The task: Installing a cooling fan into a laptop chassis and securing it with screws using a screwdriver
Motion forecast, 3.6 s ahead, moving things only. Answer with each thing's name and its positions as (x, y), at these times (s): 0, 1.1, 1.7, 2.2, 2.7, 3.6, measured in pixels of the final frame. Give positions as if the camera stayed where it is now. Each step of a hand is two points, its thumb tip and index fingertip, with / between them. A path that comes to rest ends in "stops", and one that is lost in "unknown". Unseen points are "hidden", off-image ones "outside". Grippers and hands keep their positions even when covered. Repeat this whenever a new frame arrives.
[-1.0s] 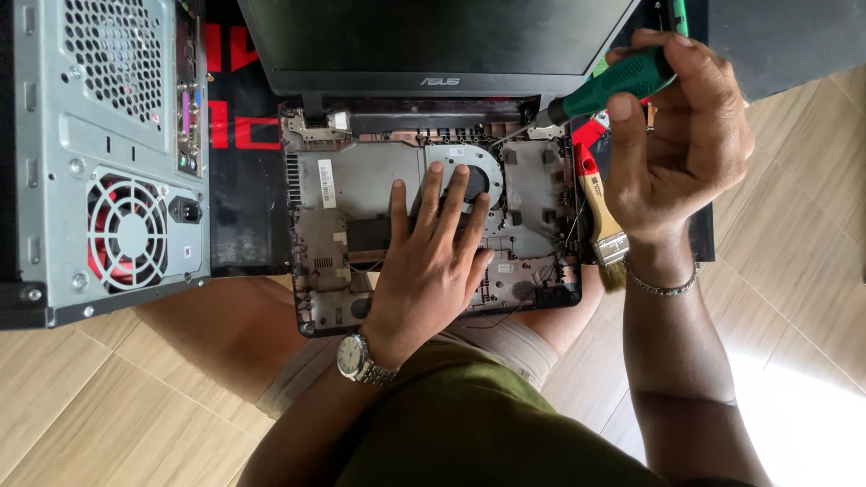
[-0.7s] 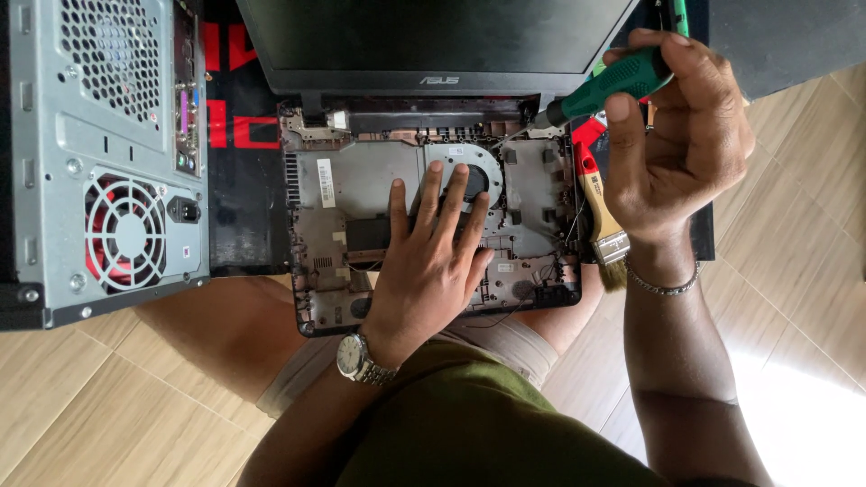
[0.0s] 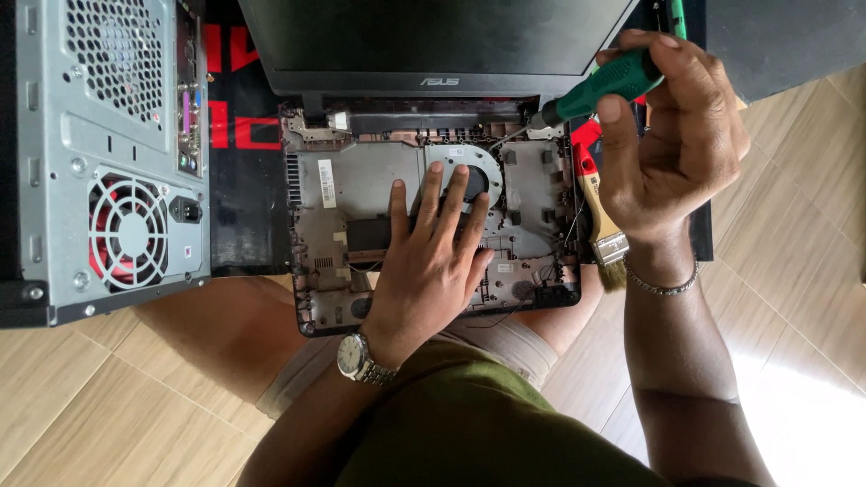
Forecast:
green-handled screwdriver: (590, 95) (584, 96) (573, 83) (563, 72) (617, 85) (655, 190)
left hand: (495, 253)/(489, 192) (495, 252)/(489, 193) (494, 251)/(489, 193) (494, 253)/(489, 194) (495, 253)/(489, 194) (484, 237)/(483, 227)
right hand: (611, 96)/(654, 45) (604, 100)/(645, 50) (605, 85)/(607, 16) (587, 85)/(607, 2) (650, 79)/(701, 12) (701, 204)/(740, 179)

